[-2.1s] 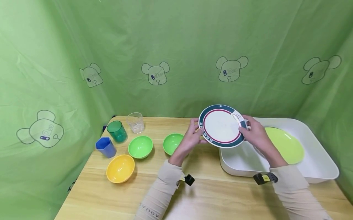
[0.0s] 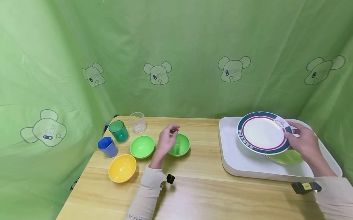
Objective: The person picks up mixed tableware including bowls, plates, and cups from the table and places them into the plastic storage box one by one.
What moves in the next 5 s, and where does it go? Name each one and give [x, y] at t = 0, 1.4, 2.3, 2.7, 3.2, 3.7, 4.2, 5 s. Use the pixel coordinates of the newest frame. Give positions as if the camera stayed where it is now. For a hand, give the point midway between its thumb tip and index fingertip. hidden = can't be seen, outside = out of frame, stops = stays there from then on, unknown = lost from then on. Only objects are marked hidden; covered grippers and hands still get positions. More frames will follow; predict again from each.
white plate with teal and red rim: [265, 133] [282, 141] hidden hidden hidden [280, 144] stops
green plastic bowl: [178, 145] [178, 145] [178, 144] [178, 143] [180, 141] [181, 140] [183, 138] [186, 132]
left hand: [187, 129] [181, 133] [180, 138] [179, 138] [180, 135] [181, 134] [183, 132] [185, 128]
right hand: [294, 127] [314, 138] unknown

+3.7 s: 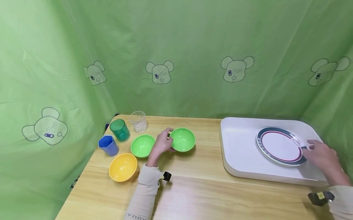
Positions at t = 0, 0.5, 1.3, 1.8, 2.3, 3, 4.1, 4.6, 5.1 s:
green plastic bowl: [183, 140] [184, 138] [187, 132] [193, 132] [200, 131] [210, 130] [222, 130] [226, 131] [233, 131]
left hand: [183, 134] [184, 132] [186, 128] [192, 127] [198, 126] [208, 125] [218, 125] [223, 127] [215, 129]
right hand: [314, 144] [300, 133] [273, 127] [266, 126] [258, 125] [246, 123] [240, 125] [246, 126] [253, 125]

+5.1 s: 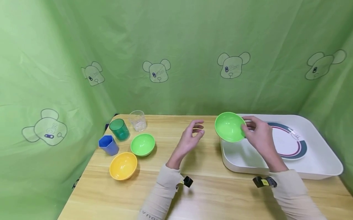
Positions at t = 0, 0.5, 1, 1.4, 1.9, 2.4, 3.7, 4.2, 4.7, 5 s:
green plastic bowl: [231, 127] [238, 130] [241, 138] [242, 144] [243, 150] [244, 152] stops
green plastic bowl: [143, 145] [143, 145] [143, 145] [143, 145] [143, 145] [143, 145] [143, 145] [147, 141] [154, 134] [160, 132]
left hand: [212, 126] [201, 127] [193, 128] [187, 128] [172, 126] [160, 128] [148, 137] [148, 135] [154, 129] [161, 128]
right hand: [251, 121] [257, 124] [258, 130] [259, 135] [260, 141] [261, 143] [258, 143] [259, 139] [257, 134] [253, 133]

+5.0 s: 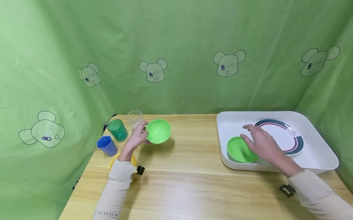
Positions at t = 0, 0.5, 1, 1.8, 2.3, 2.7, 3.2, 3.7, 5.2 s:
green plastic bowl: [158, 131] [169, 129] [179, 126] [193, 123] [202, 123] [211, 123] [222, 122] [225, 125] [237, 135]
left hand: [159, 127] [169, 125] [179, 122] [192, 119] [201, 118] [210, 117] [220, 116] [223, 119] [182, 125]
right hand: [250, 131] [245, 129] [246, 120] [243, 116] [238, 116] [236, 116] [239, 116] [244, 118] [253, 126]

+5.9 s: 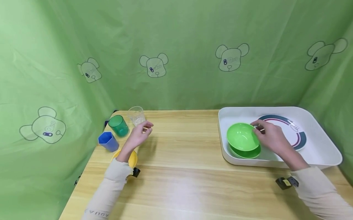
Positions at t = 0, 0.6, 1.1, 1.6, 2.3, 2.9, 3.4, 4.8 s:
green plastic bowl: [243, 137] [245, 142] stops
yellow plastic bowl: [124, 161] [124, 161] [124, 161] [124, 161] [132, 153] [138, 144] [140, 138] [160, 126]
left hand: [162, 127] [148, 141] [144, 148] [138, 152] [139, 145] [142, 139] [143, 136] [161, 124]
right hand: [259, 127] [259, 131] [259, 133] [260, 133] [260, 133] [262, 134] [261, 131] [251, 118]

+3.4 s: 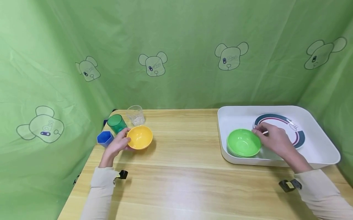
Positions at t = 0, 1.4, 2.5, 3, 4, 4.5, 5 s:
yellow plastic bowl: [140, 137] [159, 125] [181, 123] [191, 122] [208, 122] [211, 121] [215, 121]
left hand: [142, 135] [160, 123] [181, 119] [190, 118] [206, 118] [210, 116] [211, 116]
right hand: [261, 130] [250, 117] [243, 115] [237, 114] [227, 115] [229, 115] [233, 113]

